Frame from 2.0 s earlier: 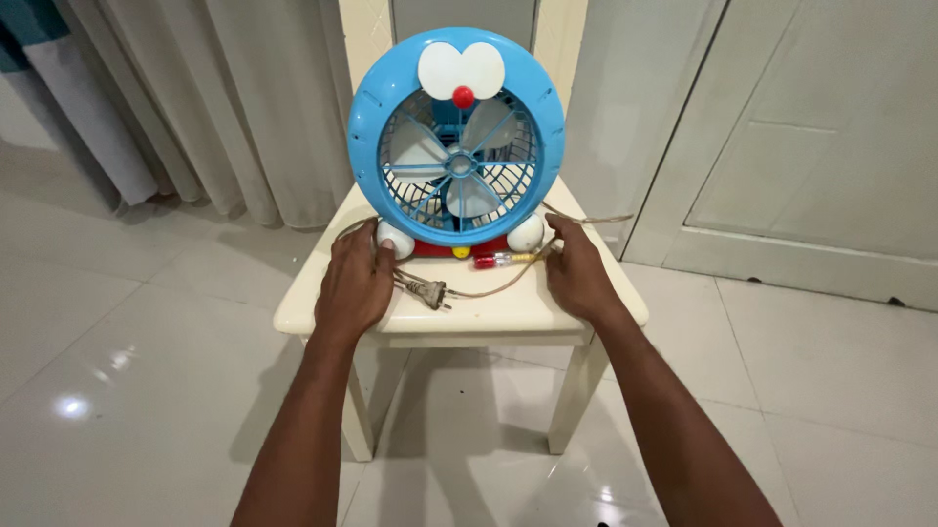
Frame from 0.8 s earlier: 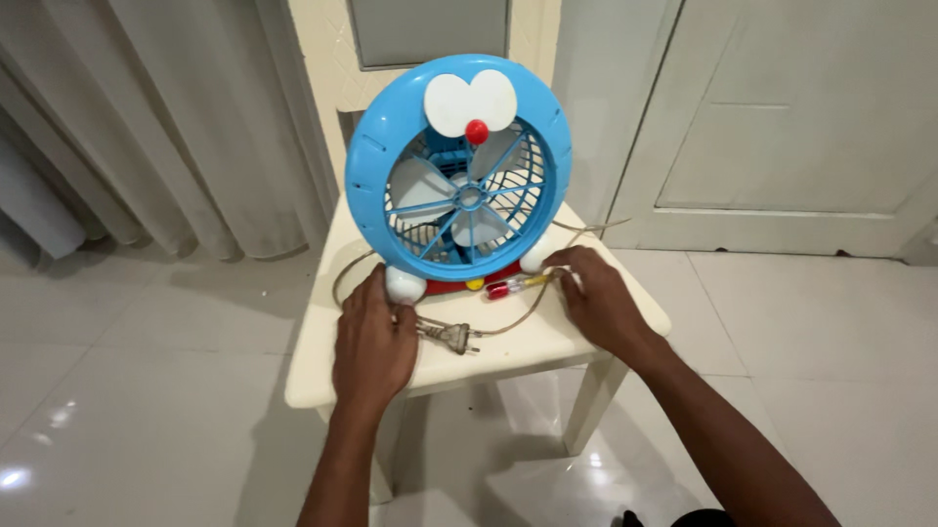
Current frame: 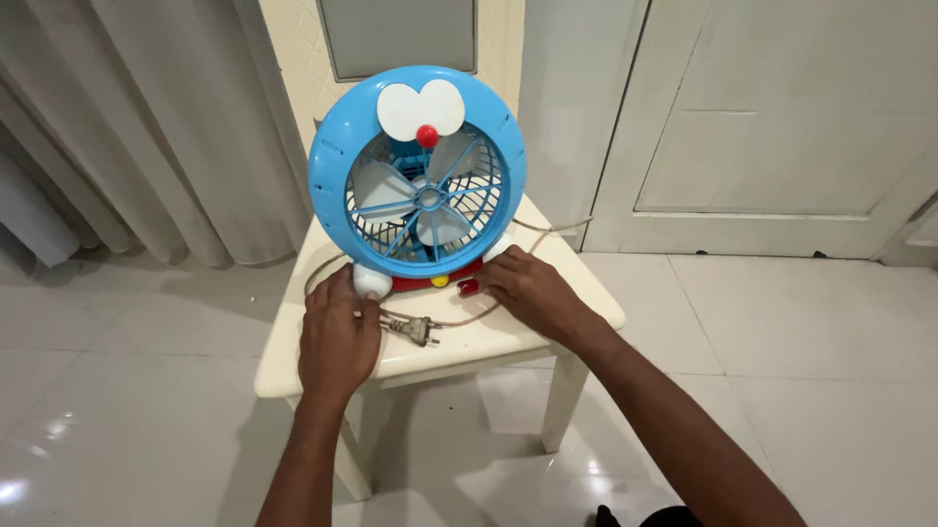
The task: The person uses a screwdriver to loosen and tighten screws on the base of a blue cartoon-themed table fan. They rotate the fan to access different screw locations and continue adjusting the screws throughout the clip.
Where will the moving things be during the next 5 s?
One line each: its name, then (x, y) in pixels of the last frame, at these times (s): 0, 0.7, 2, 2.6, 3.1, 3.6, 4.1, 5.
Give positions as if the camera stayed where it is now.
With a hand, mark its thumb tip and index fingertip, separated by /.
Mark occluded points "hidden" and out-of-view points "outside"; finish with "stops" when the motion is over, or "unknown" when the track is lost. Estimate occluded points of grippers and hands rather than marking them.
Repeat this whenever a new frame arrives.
yellow screwdriver with red end: (478, 284) (480, 288) (317, 265) (365, 277) (397, 282) (390, 279) (348, 283) (329, 281)
white round foot cap: (372, 283) (372, 283) (372, 283) (386, 286) (413, 291) (447, 282) (469, 273) (509, 255)
left hand: (371, 298)/(349, 267) (408, 309)/(394, 271) (339, 266)/(333, 246) (382, 289)/(363, 258) (420, 295)/(388, 274) (410, 280)/(387, 270) (356, 287)/(332, 278) (342, 275)/(325, 277)
right hand: (486, 293)/(480, 280) (491, 297)/(488, 285) (500, 280)/(517, 241) (489, 258)/(511, 226) (480, 263)/(479, 248) (435, 309)/(461, 240) (438, 289)/(471, 243) (490, 275)/(498, 229)

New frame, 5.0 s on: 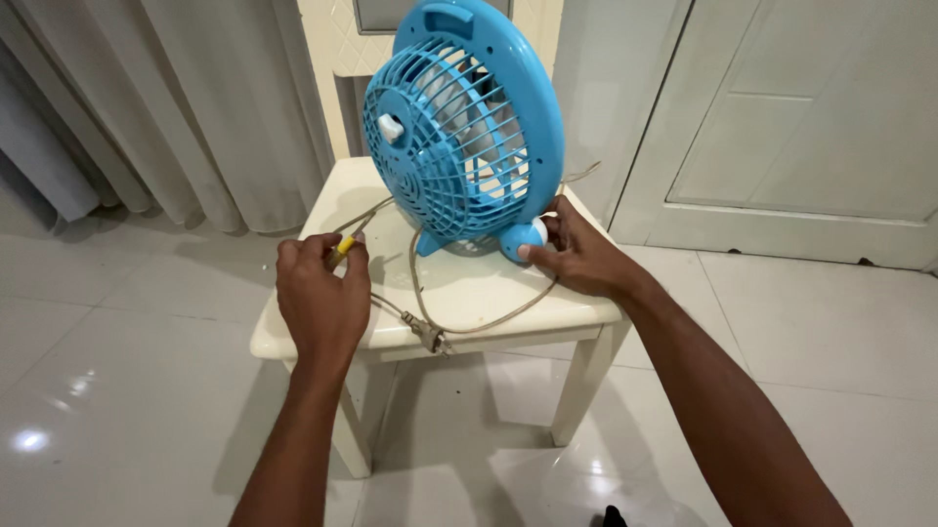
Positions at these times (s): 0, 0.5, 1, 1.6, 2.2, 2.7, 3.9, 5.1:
yellow screwdriver with red end: (344, 246) (394, 337) (390, 348) (290, 47) outside (429, 348) (247, 471) (322, 273)
beige power cord with plug: (429, 335) (440, 330) (414, 385) (488, 327) (566, 85) (507, 299) (380, 373) (366, 483)
left hand: (358, 239)/(340, 241) (425, 326)/(385, 315) (397, 350)/(376, 336) (297, 65)/(295, 39) outside (480, 334)/(471, 285) (270, 453)/(259, 442) (326, 294)/(313, 258)
right hand: (518, 250)/(528, 202) (531, 245)/(529, 216) (554, 225)/(542, 215) (554, 234)/(570, 211) (606, 212)/(609, 195) (534, 304)/(529, 301) (526, 201)/(521, 181) (558, 190)/(532, 170)

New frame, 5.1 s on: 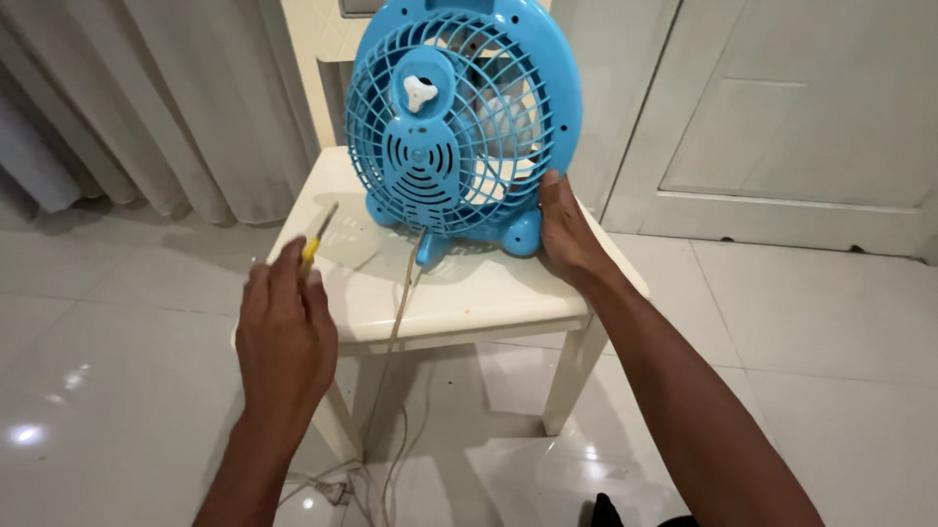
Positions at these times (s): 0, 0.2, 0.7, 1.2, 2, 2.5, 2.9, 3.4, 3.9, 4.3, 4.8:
yellow screwdriver with red end: (309, 252) (318, 207) (328, 203) (332, 196) (489, 294) (510, 272) (517, 262) (519, 253) (519, 253) (520, 248) (515, 256)
left hand: (314, 274)/(300, 237) (331, 225)/(324, 220) (369, 232)/(361, 217) (368, 227)/(357, 217) (475, 332)/(467, 298) (494, 308)/(496, 276) (524, 293)/(503, 276) (506, 305)/(517, 271) (529, 275)/(503, 285) (509, 309)/(516, 271) (529, 274)/(502, 286)
right hand: (553, 168)/(527, 149) (559, 165)/(523, 157) (561, 163)/(512, 162) (556, 170)/(517, 160) (557, 171)/(516, 167) (558, 169)/(513, 174) (557, 169)/(512, 172) (552, 169)/(517, 157) (554, 168)/(515, 160) stops

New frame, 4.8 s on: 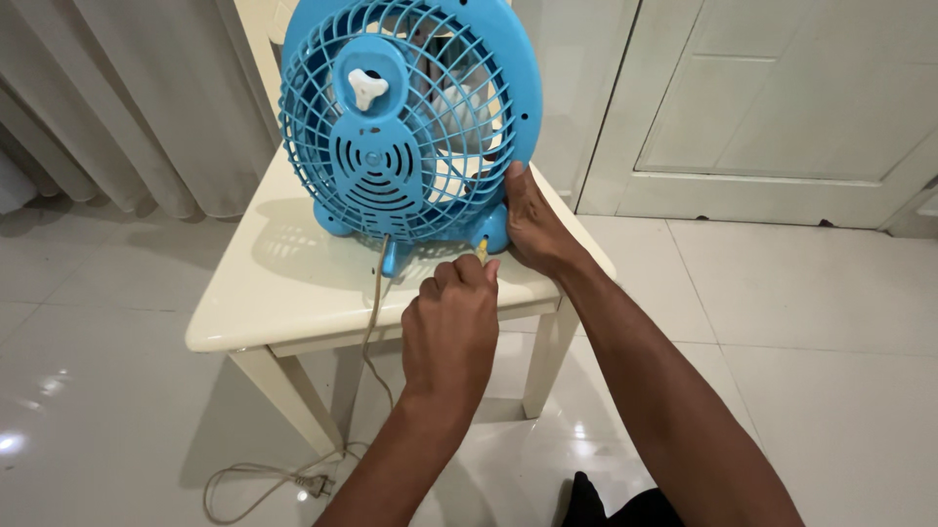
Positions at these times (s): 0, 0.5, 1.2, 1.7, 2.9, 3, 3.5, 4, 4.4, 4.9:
left hand: (497, 270)/(469, 284) (470, 305)/(473, 266) (477, 298)/(473, 267) (487, 274)/(460, 293) (462, 303)/(463, 265) (461, 304)/(466, 268) (483, 274)/(455, 292) (462, 299)/(464, 278) (474, 293)/(464, 274) (481, 274)/(457, 287)

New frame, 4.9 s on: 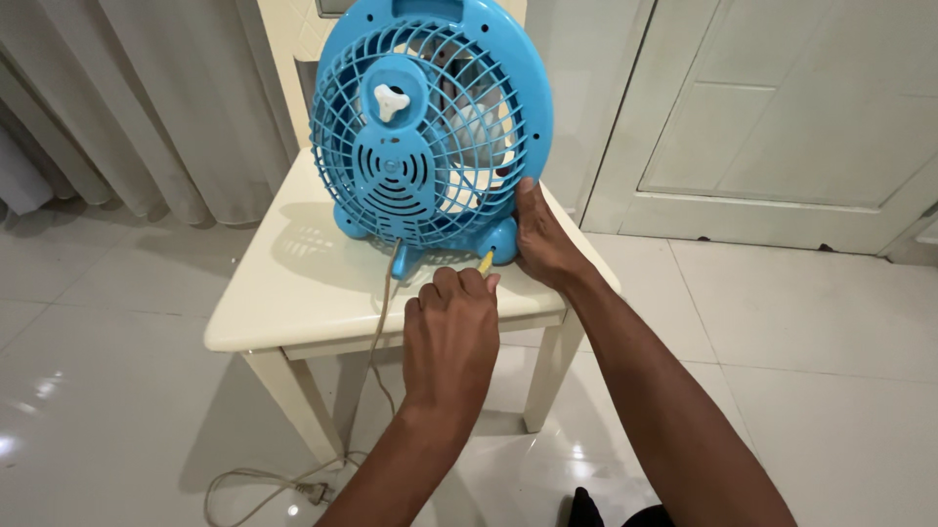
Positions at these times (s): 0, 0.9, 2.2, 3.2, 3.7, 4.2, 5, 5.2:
left hand: (493, 285)/(470, 297) (480, 311)/(482, 282) (483, 289)/(471, 273) (480, 288)/(464, 284) (479, 288)/(462, 290) (479, 290)/(463, 291) (478, 298)/(463, 286) (456, 302)/(459, 277)
right hand: (528, 177)/(494, 170) (537, 177)/(502, 164) (523, 183)/(507, 161) (518, 211)/(493, 202) (513, 221)/(491, 215) (517, 217)/(495, 218) (519, 224)/(492, 220) (519, 232)/(493, 219)

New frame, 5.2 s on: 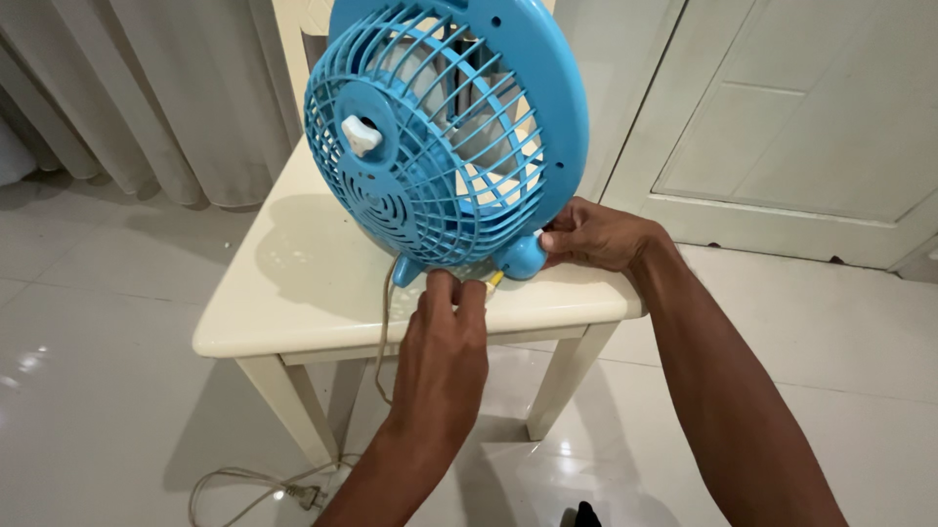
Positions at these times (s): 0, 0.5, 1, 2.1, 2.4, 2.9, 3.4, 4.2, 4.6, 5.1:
yellow screwdriver with red end: (494, 283) (496, 281) (495, 281) (464, 280) (463, 281) (462, 281) (458, 282) (454, 288) stops
white round foot cap: hidden hidden hidden (526, 249) (526, 247) (529, 242) (541, 230) (592, 185) (552, 154) (544, 148)
left hand: (470, 319)/(474, 293) (490, 312)/(482, 299) (489, 310)/(473, 307) (440, 304)/(446, 270) (441, 310)/(445, 278) (441, 305)/(443, 277) (438, 306)/(442, 277) (438, 305)/(427, 278) stops
right hand: (538, 241)/(508, 223) (541, 229)/(514, 220) (541, 232)/(514, 220) (519, 255)/(500, 235) (523, 255)/(505, 237) (524, 252)/(513, 228) (547, 221)/(528, 207) (586, 179)/(587, 163) (527, 181)/(550, 141) (518, 167)/(529, 146)

